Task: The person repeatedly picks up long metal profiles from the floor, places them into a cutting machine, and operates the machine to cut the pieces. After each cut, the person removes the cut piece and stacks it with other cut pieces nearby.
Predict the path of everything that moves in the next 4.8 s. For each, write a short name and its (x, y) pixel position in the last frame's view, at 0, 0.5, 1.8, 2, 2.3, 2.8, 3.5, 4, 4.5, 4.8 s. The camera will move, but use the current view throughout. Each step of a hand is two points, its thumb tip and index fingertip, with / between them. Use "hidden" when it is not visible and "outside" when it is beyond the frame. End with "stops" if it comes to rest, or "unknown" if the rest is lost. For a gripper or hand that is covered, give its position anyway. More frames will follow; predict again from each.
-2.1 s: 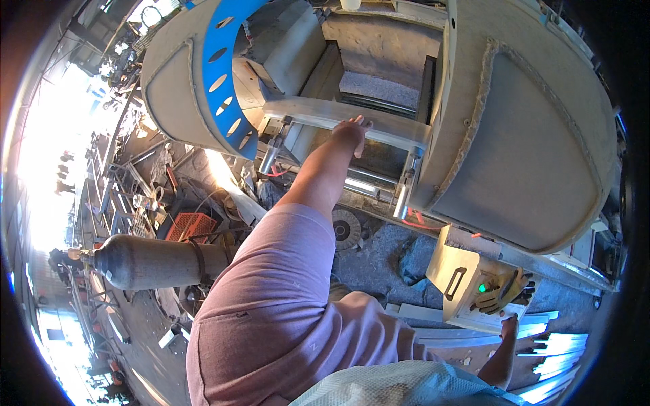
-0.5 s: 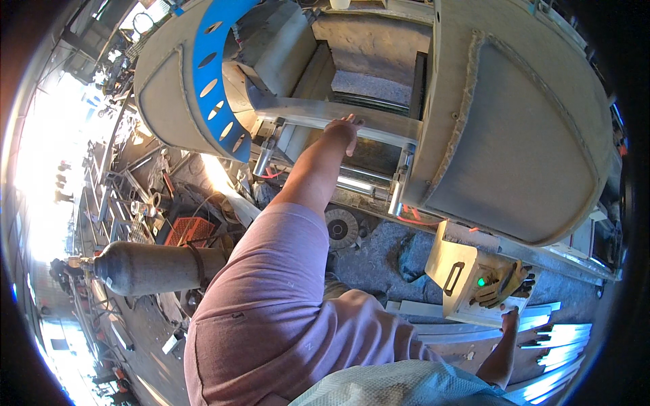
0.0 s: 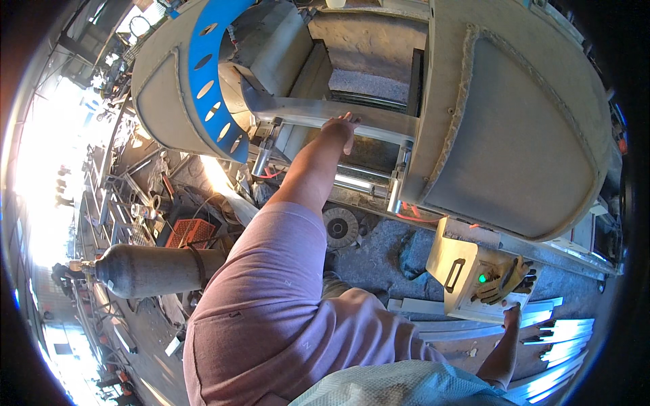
right hand: (504, 312)/(512, 302) (504, 312)/(514, 301) (420, 350)/(419, 351) (410, 353)/(410, 354) (392, 363)/(395, 364) (386, 362)/(387, 364) (459, 295)/(469, 295) (468, 294)/(478, 287) (413, 342)/(424, 340) (365, 382)/(369, 384)

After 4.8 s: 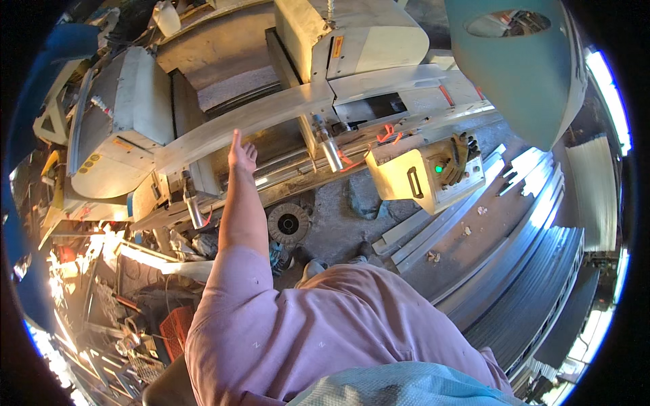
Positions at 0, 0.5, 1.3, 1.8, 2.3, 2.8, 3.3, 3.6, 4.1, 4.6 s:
bundle of aluminium rectangular tubes: (242, 120) (240, 120) (236, 246) (246, 377) outside (331, 394) (372, 362) (397, 354) (412, 341) (404, 339)
left hand: (238, 130)/(241, 139) (234, 120)/(232, 127) (257, 260)/(230, 219) (273, 357)/(244, 320) outside/(270, 401) (347, 380)/(318, 381) (385, 346)/(367, 354) (405, 339)/(391, 349) (418, 326)/(405, 334) (404, 331)/(395, 342)
right hand: (421, 312)/(424, 311) (422, 310)/(420, 312) (389, 193)/(377, 141) (351, 239)/(327, 217) (323, 306)/(291, 318) (319, 331)/(289, 346) (325, 320)/(306, 341) (337, 326)/(325, 347) (355, 335)/(347, 354) (329, 336)/(327, 353)

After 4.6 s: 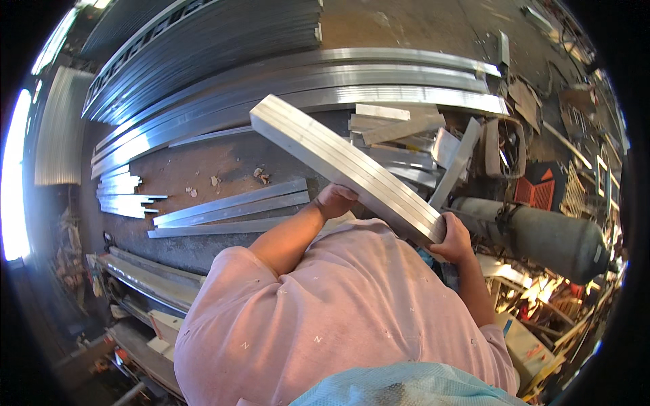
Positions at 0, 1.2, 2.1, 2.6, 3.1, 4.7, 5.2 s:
bundle of aluminium rectangular tubes: (350, 171) outside outside outside stops
left hand: (351, 196)/(365, 180) (273, 41)/(280, 33) (227, 196)/(224, 199) (220, 175)/(217, 180) (231, 177)/(228, 182) (211, 174)/(212, 174) (209, 176)/(210, 174)
right hand: (432, 245)/(442, 215) (325, 74)/(335, 68) outside outside (339, 69)/(346, 85) (306, 88)/(318, 92) (328, 101)/(336, 109)

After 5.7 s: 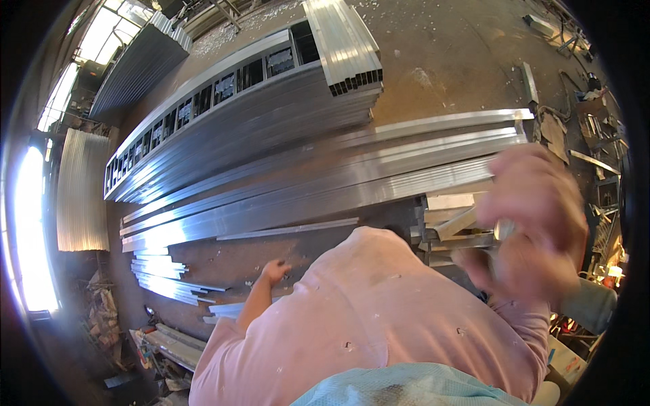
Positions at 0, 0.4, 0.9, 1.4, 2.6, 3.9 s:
left hand: (290, 267)/(284, 263) (298, 251)/(293, 242) (267, 265)/(263, 266) (289, 217)/(288, 212) (360, 196)/(364, 187) (418, 199)/(420, 194)
right hand: (461, 245)/(491, 211) (486, 340)/(523, 329) (404, 315)/(412, 312) (393, 319)/(394, 320) (377, 337)/(373, 335) (345, 331)/(340, 326)

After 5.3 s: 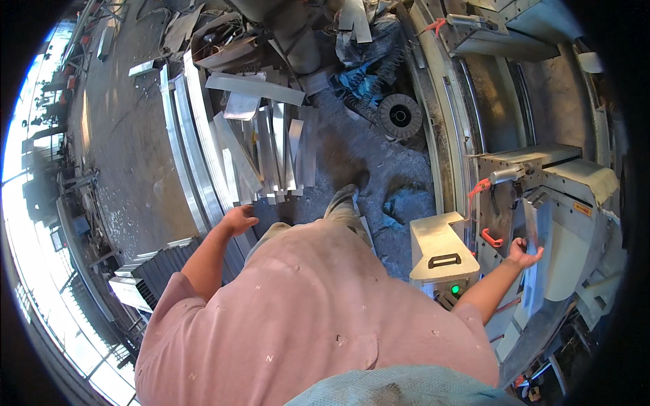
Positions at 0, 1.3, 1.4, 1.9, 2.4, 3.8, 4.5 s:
short aluminium tube offcuts: (534, 254) (280, 167) (281, 167) (281, 167) (281, 167) hidden hidden
long thin aluminium strip: (275, 286) (275, 286) (275, 286) (275, 286) (275, 286) (275, 286) (284, 310)
left hand: (256, 221)/(251, 209) (297, 334)/(296, 331) (288, 324)/(286, 320) (261, 288)/(258, 283) (301, 307)/(299, 304) (328, 280)/(339, 276) (292, 265)/(304, 268)
right hand: (542, 247)/(536, 239) (279, 182)/(293, 183) (282, 191)/(296, 191) (332, 179)/(347, 180) (303, 165)/(316, 161) (221, 266)/(222, 258) (266, 258)/(263, 251)

